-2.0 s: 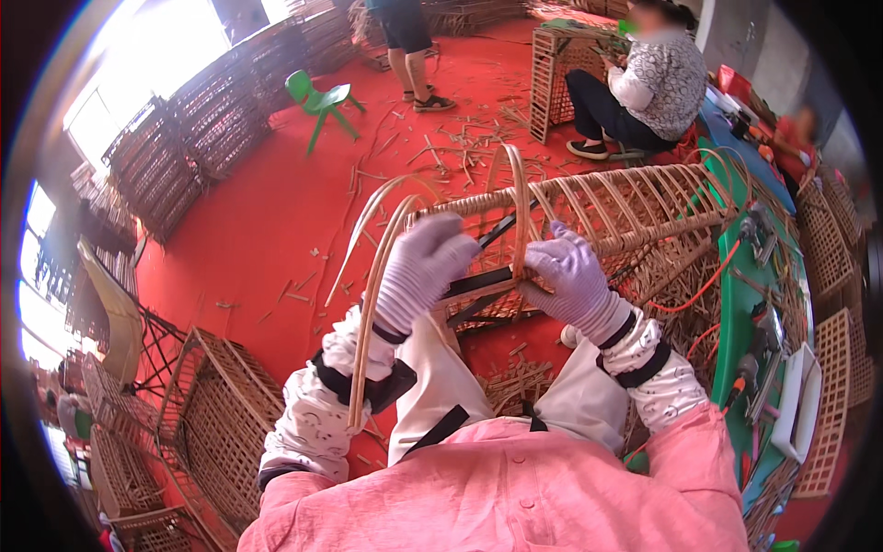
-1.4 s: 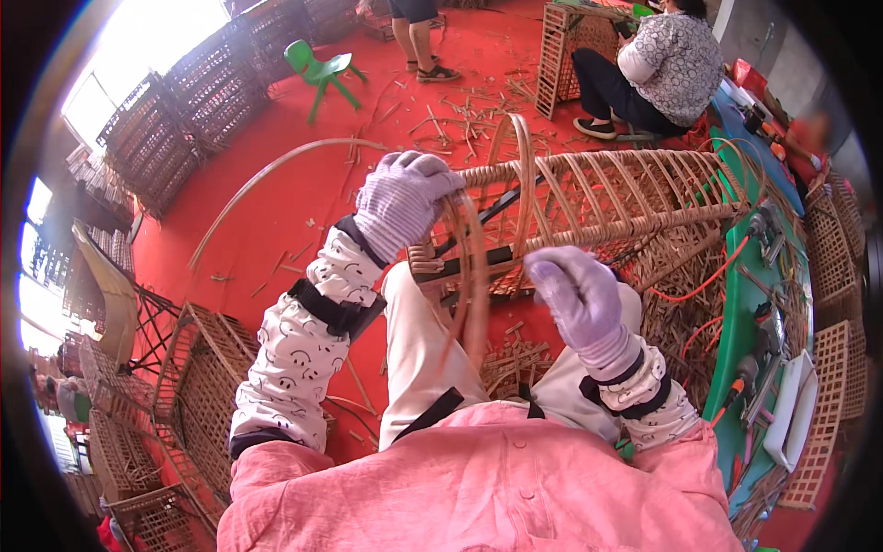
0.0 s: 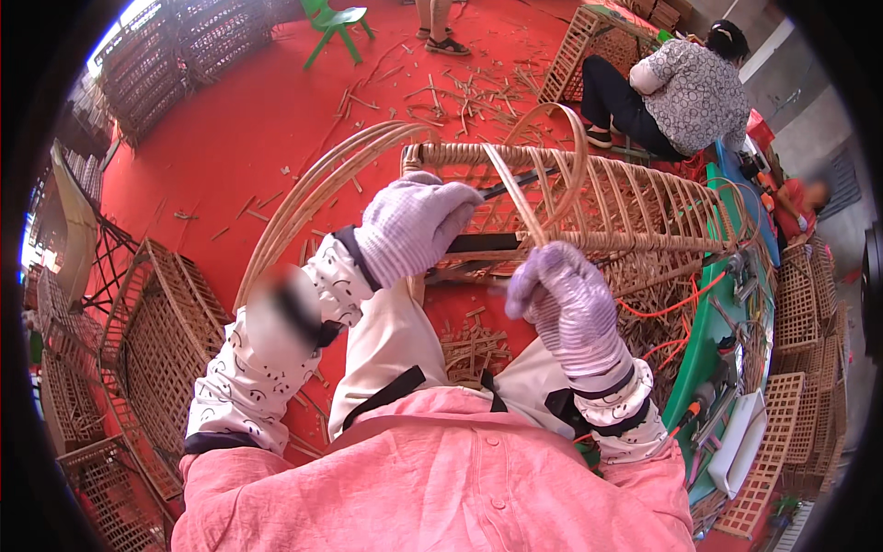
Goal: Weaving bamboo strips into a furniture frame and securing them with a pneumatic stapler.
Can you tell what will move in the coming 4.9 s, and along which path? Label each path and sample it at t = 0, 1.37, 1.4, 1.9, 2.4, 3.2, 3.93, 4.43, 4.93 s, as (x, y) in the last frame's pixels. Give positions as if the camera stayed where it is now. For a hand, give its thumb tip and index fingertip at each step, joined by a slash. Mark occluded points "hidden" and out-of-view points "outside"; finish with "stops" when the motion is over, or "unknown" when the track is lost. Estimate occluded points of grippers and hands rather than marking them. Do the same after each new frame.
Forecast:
woven bamboo furniture frame: (579, 214) (594, 207) (594, 207) (568, 209) (600, 207) (591, 214) (614, 219) (486, 254) (618, 233)
long bamboo strip: (516, 196) (500, 208) (508, 204) (482, 212) (499, 202) (495, 261) (487, 258) hidden hidden
left hand: (470, 213)/(474, 200) (486, 204)/(488, 200) (496, 197)/(499, 193) (497, 316)/(498, 304) (440, 166)/(462, 174) (485, 335)/(490, 326) (477, 347)/(479, 335) (520, 328)/(507, 328) (556, 204)/(549, 201)
right hand: (550, 250)/(529, 271) (484, 277)/(491, 268) (491, 273)/(499, 265) (497, 166)/(506, 183) (480, 189)/(497, 208) (530, 259)/(526, 241) (517, 172)/(515, 180) (508, 210)/(526, 220) (526, 218)/(515, 182)

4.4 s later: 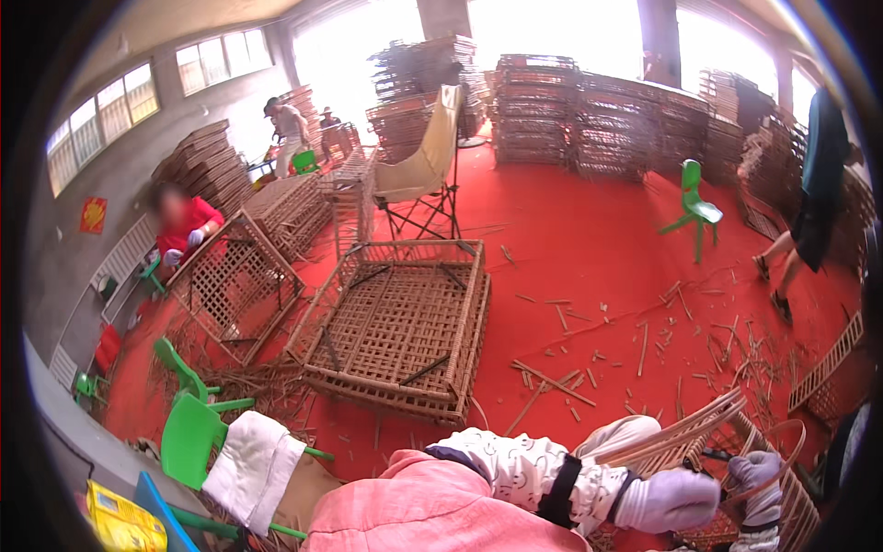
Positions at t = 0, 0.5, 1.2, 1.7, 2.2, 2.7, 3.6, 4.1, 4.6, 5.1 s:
woven bamboo furniture frame: (704, 476) (777, 504) (773, 483) (772, 483) (774, 480) (774, 478) (772, 478) (767, 472) (766, 469) (777, 494)
long bamboo strip: hidden hidden (718, 456) (677, 404) (676, 446) (682, 438) (683, 442) (749, 435) (746, 436) (741, 453)
left hand: (707, 516)/(699, 514) (775, 458)/(773, 454) (655, 525)/(660, 523) (713, 456)/(720, 457) (706, 449)/(708, 448) (688, 474)/(685, 465) (716, 444)/(720, 443) (699, 460)/(709, 450) (694, 466)/(705, 453) (698, 442)/(704, 437)
right hand: (734, 459)/(736, 473) (743, 468)/(755, 442) (711, 481)/(726, 461) (709, 468)/(728, 459) (702, 471)/(725, 463) (708, 468)/(735, 449) (707, 463)/(720, 464) (698, 463)/(717, 462) (698, 466)/(720, 456) outside

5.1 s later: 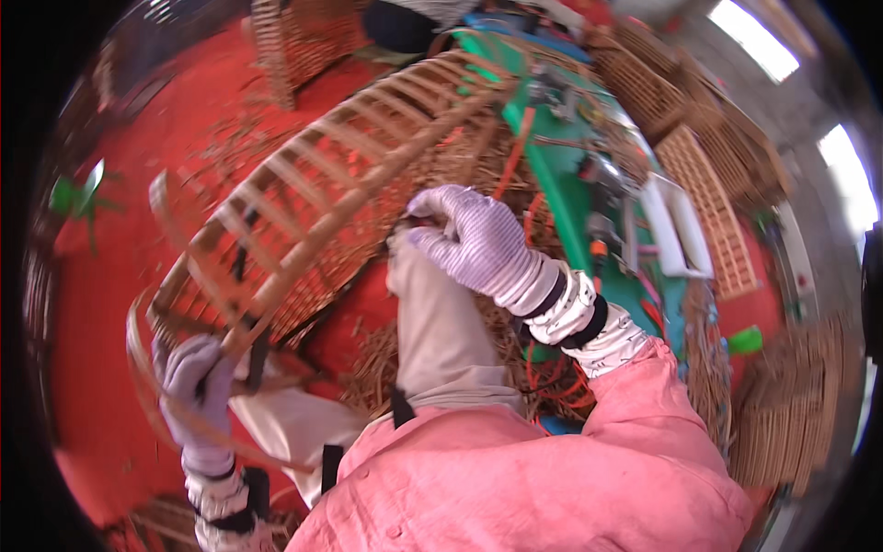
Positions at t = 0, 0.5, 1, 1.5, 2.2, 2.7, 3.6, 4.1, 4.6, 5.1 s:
woven bamboo furniture frame: (324, 200) (320, 226) (301, 233) (283, 236) (269, 230) (331, 183) (342, 185) (339, 175) (344, 181) (299, 226)
grey pneumatic stapler with red cap: (604, 204) (626, 196) (629, 137) (421, 215) (326, 270) (263, 335) (603, 194) stops
left hand: (226, 363)/(219, 355) (275, 372)/(251, 348) (273, 365)/(250, 358) (275, 376)/(241, 361) (271, 377)/(241, 358) (269, 361)/(233, 341) (281, 354)/(252, 351) (285, 339)/(256, 343) (247, 370)/(240, 353) (211, 368)/(194, 334)
right hand: (423, 237)/(431, 206) (618, 214)/(623, 197) (638, 161)/(631, 160) (480, 312)/(433, 293) (403, 347)/(335, 328) (349, 396)/(331, 367) (588, 211)/(602, 197) (475, 173)/(485, 151) (395, 266)/(400, 237) (375, 288)/(375, 263)

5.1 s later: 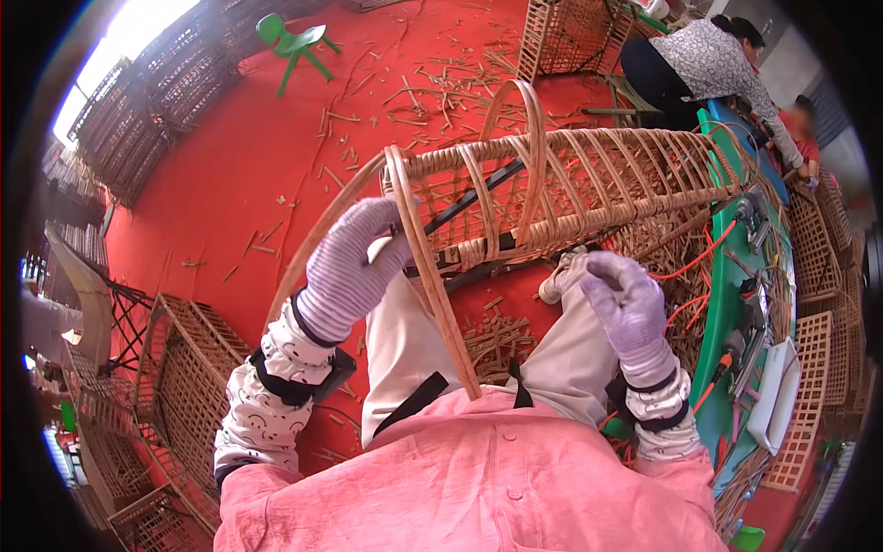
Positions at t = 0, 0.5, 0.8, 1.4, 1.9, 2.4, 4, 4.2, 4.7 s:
long bamboo strip: (421, 262) (421, 262) (421, 262) (421, 262) (421, 262) (421, 262) (466, 231) (466, 235) (472, 252)
left hand: (408, 245)/(417, 207) (414, 190)/(419, 154) (488, 271)/(474, 247) (445, 255)/(445, 216) (468, 277)/(475, 239) (468, 271)/(474, 232) (384, 219)/(413, 213) (422, 213)/(441, 210) (440, 233)/(435, 222)
right hand: (587, 281)/(597, 263) (523, 279)/(519, 275) (510, 285)/(508, 274) (498, 281)/(499, 233) (487, 263)/(482, 228) (479, 262)/(478, 239) (494, 308)/(489, 298) (492, 328)/(495, 320) (471, 328)/(473, 309)

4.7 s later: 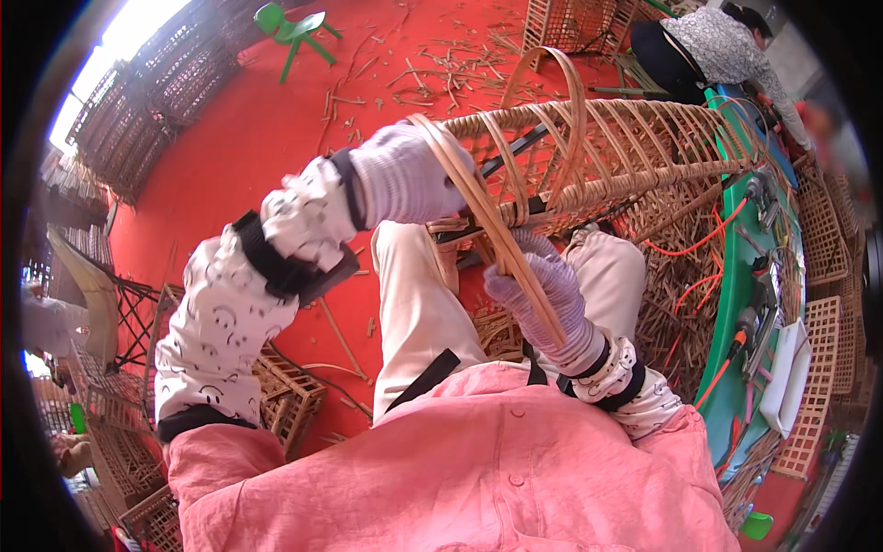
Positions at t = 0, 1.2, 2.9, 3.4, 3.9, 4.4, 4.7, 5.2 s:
woven bamboo furniture frame: (586, 163) (583, 156) (577, 159) (601, 162) (590, 155) (591, 157) (588, 156) (604, 140)
long bamboo strip: (486, 214) (466, 242) (548, 142) (476, 190) (437, 223) (474, 216) (450, 225) (416, 231)
left hand: (453, 195)/(447, 185) (463, 308)/(462, 290) (435, 197)/(442, 182) (456, 204)/(460, 181) (464, 242)/(457, 216) (446, 243)/(466, 217) (456, 245)/(452, 214) (451, 246)/(468, 206)
right hand: (488, 292)/(490, 273) (479, 238)/(470, 199) (462, 248)/(459, 209) (480, 186)/(495, 157) (456, 180)/(462, 142) (452, 193)/(456, 184) (454, 191)/(458, 185) (435, 191)/(455, 189)

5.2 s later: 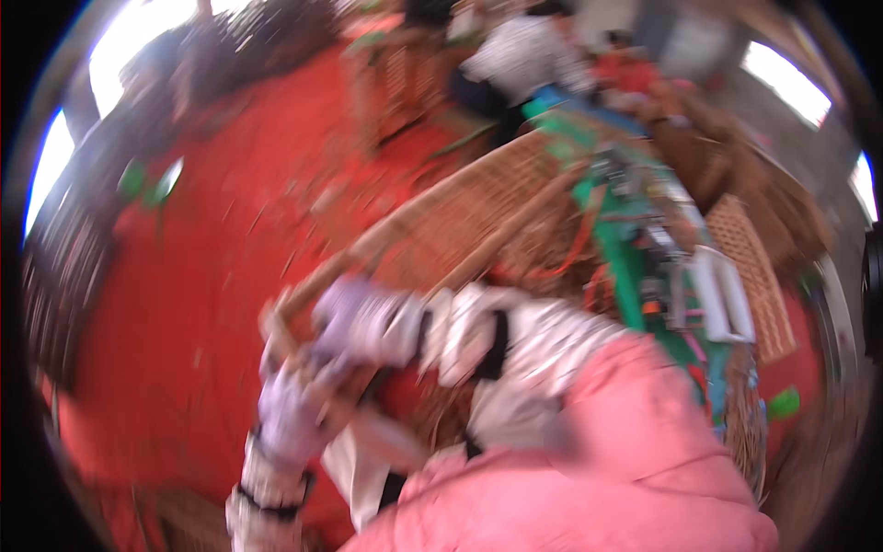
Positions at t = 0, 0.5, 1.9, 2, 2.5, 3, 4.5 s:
woven bamboo furniture frame: (441, 235) (457, 216) (473, 217) (466, 216) (448, 239) (426, 266) (367, 309)
grey pneumatic stapler with red cap: (662, 269) (662, 269) (662, 269) (662, 269) (662, 269) (651, 267) (350, 421)
long bamboo strip: (317, 393) (331, 380) hidden hidden (318, 391) (359, 396) (411, 317)
left hand: (351, 394)/(348, 358) (355, 373)/(342, 351) (380, 360)/(386, 332) (381, 367)/(382, 337) (352, 375)/(357, 348) (380, 388)/(380, 351) (409, 375)/(408, 348)
right hand: (320, 349)/(335, 338) (323, 340)/(309, 308) (698, 304)/(700, 298) (694, 304)/(697, 298) (692, 282)/(695, 276) (656, 267)/(662, 267) (562, 410)/(549, 352)

